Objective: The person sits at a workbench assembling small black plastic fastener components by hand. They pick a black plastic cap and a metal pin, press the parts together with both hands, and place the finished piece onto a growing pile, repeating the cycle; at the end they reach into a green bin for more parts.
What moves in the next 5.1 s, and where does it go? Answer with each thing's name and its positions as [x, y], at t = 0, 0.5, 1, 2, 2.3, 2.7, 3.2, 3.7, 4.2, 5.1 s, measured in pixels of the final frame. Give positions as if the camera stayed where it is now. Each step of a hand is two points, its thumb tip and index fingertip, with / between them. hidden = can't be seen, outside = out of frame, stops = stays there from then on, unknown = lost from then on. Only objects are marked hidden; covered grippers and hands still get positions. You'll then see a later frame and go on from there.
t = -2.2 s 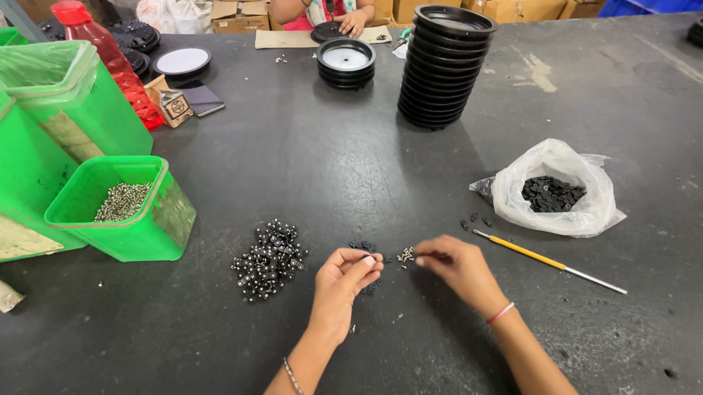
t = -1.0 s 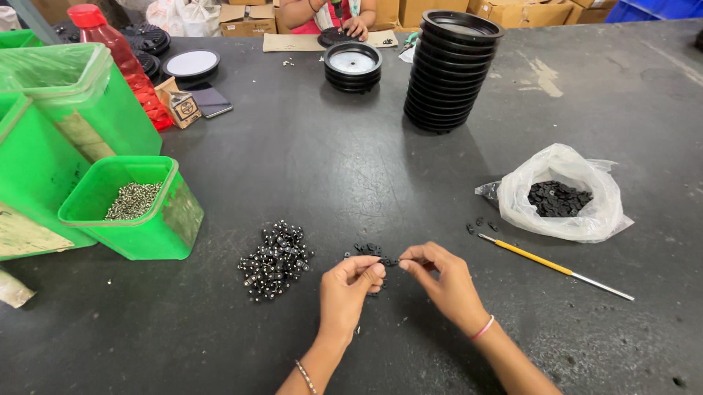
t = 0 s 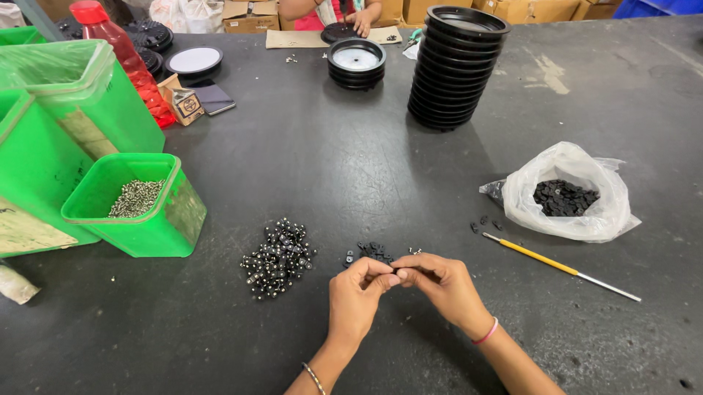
small black plastic cap: hidden hidden hidden [377, 260] [384, 265] [389, 268] [395, 268] [389, 262] [370, 258] [391, 266]
small metal pin: hidden hidden hidden [415, 249] [406, 256] [393, 268] hidden hidden hidden hidden
small metal pin: hidden hidden hidden hidden hidden hidden hidden hidden [420, 261] [394, 266]
left hand: [394, 276]/[392, 274] [302, 241]/[298, 240] [322, 250]/[322, 246] [374, 265]/[377, 259] [382, 270]/[383, 260] [387, 274]/[387, 266] [390, 273]/[392, 267] [385, 266]/[387, 259] [370, 263]/[374, 257] [388, 272]/[387, 263]
right hand: [404, 274]/[398, 267] [422, 253]/[418, 233] [431, 248]/[426, 237] [421, 251]/[419, 246] [411, 263]/[411, 255] [400, 274]/[400, 265] [403, 272]/[398, 263] [411, 265]/[404, 252] [423, 267]/[423, 259] [400, 272]/[401, 264]

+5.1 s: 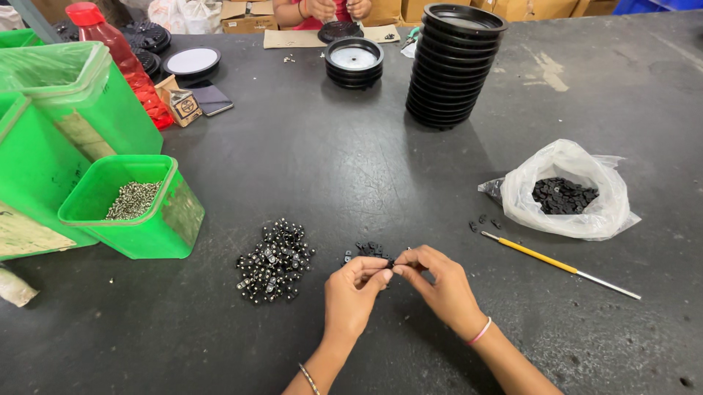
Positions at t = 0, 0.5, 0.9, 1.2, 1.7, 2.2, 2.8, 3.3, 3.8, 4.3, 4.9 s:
small black plastic cap: hidden hidden hidden hidden hidden hidden hidden [377, 269] [379, 263] [390, 266] [396, 265]
small metal pin: hidden hidden hidden hidden hidden hidden hidden hidden [406, 254] [392, 267] hidden
left hand: [388, 272]/[386, 262] [393, 275]/[391, 268] [398, 280]/[396, 276] [397, 281]/[395, 276] [399, 283]/[396, 278] [299, 250]/[298, 240] [372, 283]/[370, 283] [371, 270]/[371, 267] [375, 270]/[377, 260] [387, 271]/[386, 268] [396, 275]/[395, 268]
right hand: [399, 272]/[401, 264] [403, 270]/[405, 260] [410, 274]/[402, 268] [407, 274]/[401, 269] [403, 276]/[401, 273] [434, 246]/[430, 233] [423, 253]/[413, 240] [416, 258]/[411, 250] [411, 258]/[412, 252] [399, 273]/[399, 265] [407, 266]/[401, 261]

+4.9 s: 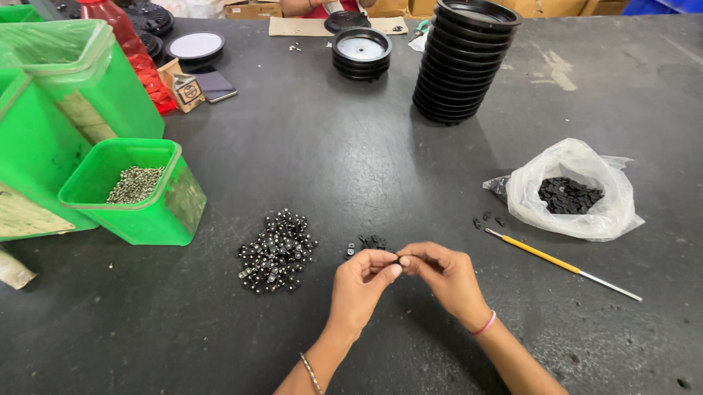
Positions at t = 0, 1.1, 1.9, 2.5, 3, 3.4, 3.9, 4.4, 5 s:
small metal pin: hidden hidden hidden hidden hidden hidden [409, 254] [400, 251] [395, 262]
left hand: [397, 269]/[396, 262] [384, 262]/[387, 253] [394, 269]/[392, 266] [392, 270]/[388, 268] [273, 242]/[270, 234] [381, 284]/[380, 269] [380, 271]/[374, 264] [382, 265]/[381, 256] [390, 269]/[388, 263]
right hand: [408, 261]/[402, 256] [416, 257]/[414, 250] [406, 265]/[402, 257] [404, 267]/[400, 260] [433, 247]/[429, 237] [427, 254]/[422, 244] [414, 256]/[410, 249] [411, 257]/[404, 247] [401, 267]/[399, 262]

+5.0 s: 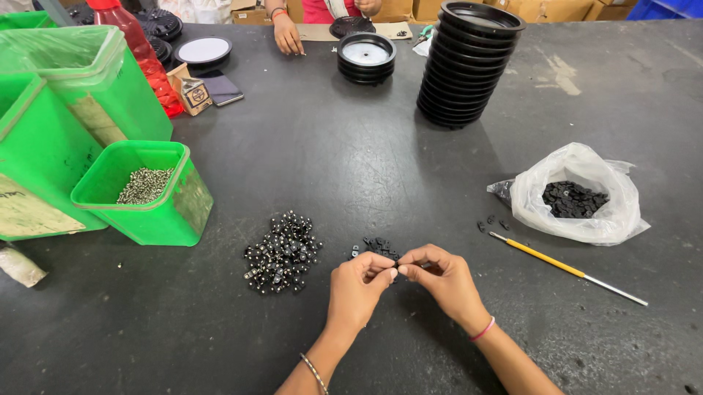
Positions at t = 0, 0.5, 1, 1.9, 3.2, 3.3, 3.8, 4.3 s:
small black plastic cap: [397, 266] [400, 268] [374, 252] [396, 264] hidden hidden hidden hidden
left hand: [394, 271]/[392, 266] [396, 271]/[394, 265] [373, 254]/[370, 251] [393, 271]/[392, 265] [388, 271]/[383, 262] [400, 280]/[392, 266] [391, 270]/[386, 266] [392, 270]/[391, 261]
right hand: [404, 270]/[403, 265] [408, 271]/[404, 263] [431, 264]/[427, 255] [409, 270]/[406, 261] [431, 256]/[427, 246] [424, 261]/[420, 251] [418, 265]/[417, 257] [405, 271]/[405, 262]

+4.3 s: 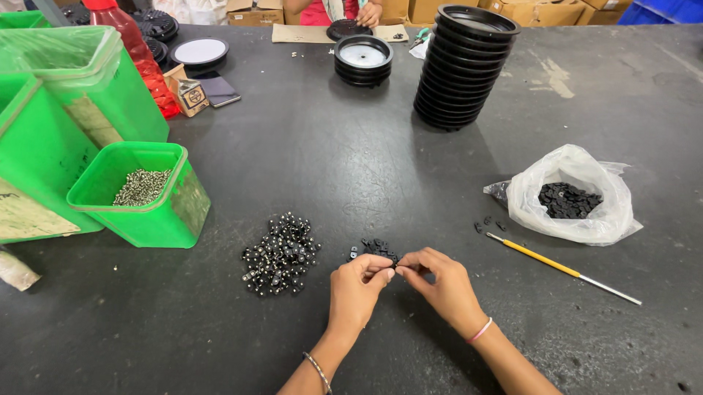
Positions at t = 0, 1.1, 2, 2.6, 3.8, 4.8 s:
small black plastic cap: [393, 267] [412, 254] [388, 259] [393, 264] hidden hidden
left hand: [390, 271]/[388, 262] [406, 261]/[408, 253] [386, 266]/[386, 260] [392, 270]/[390, 266] [348, 254]/[361, 241] [378, 269]/[385, 262]
right hand: [402, 272]/[403, 263] [423, 259]/[419, 252] [409, 260]/[408, 255] [401, 269]/[402, 261] [423, 256]/[420, 245] [413, 271]/[411, 264]

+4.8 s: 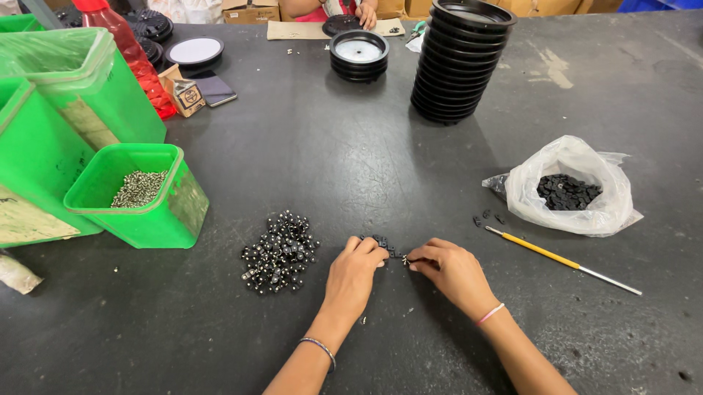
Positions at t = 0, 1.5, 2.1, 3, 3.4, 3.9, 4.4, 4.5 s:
small black plastic cap: hidden [396, 260] [398, 258] [380, 248] [375, 247] [391, 256] [396, 260] [397, 261]
left hand: [378, 265]/[385, 257] [392, 266]/[391, 259] [396, 265]/[395, 259] [380, 253]/[385, 249] [378, 252]/[380, 251] [387, 265]/[388, 254] [393, 268]/[393, 262] [394, 268]/[393, 263]
right hand: [413, 266]/[412, 259] [404, 265]/[404, 256] [408, 265]/[405, 256] [407, 260]/[406, 255] [415, 252]/[414, 246] [409, 261]/[404, 250] [405, 265]/[405, 261] [405, 266]/[405, 262]

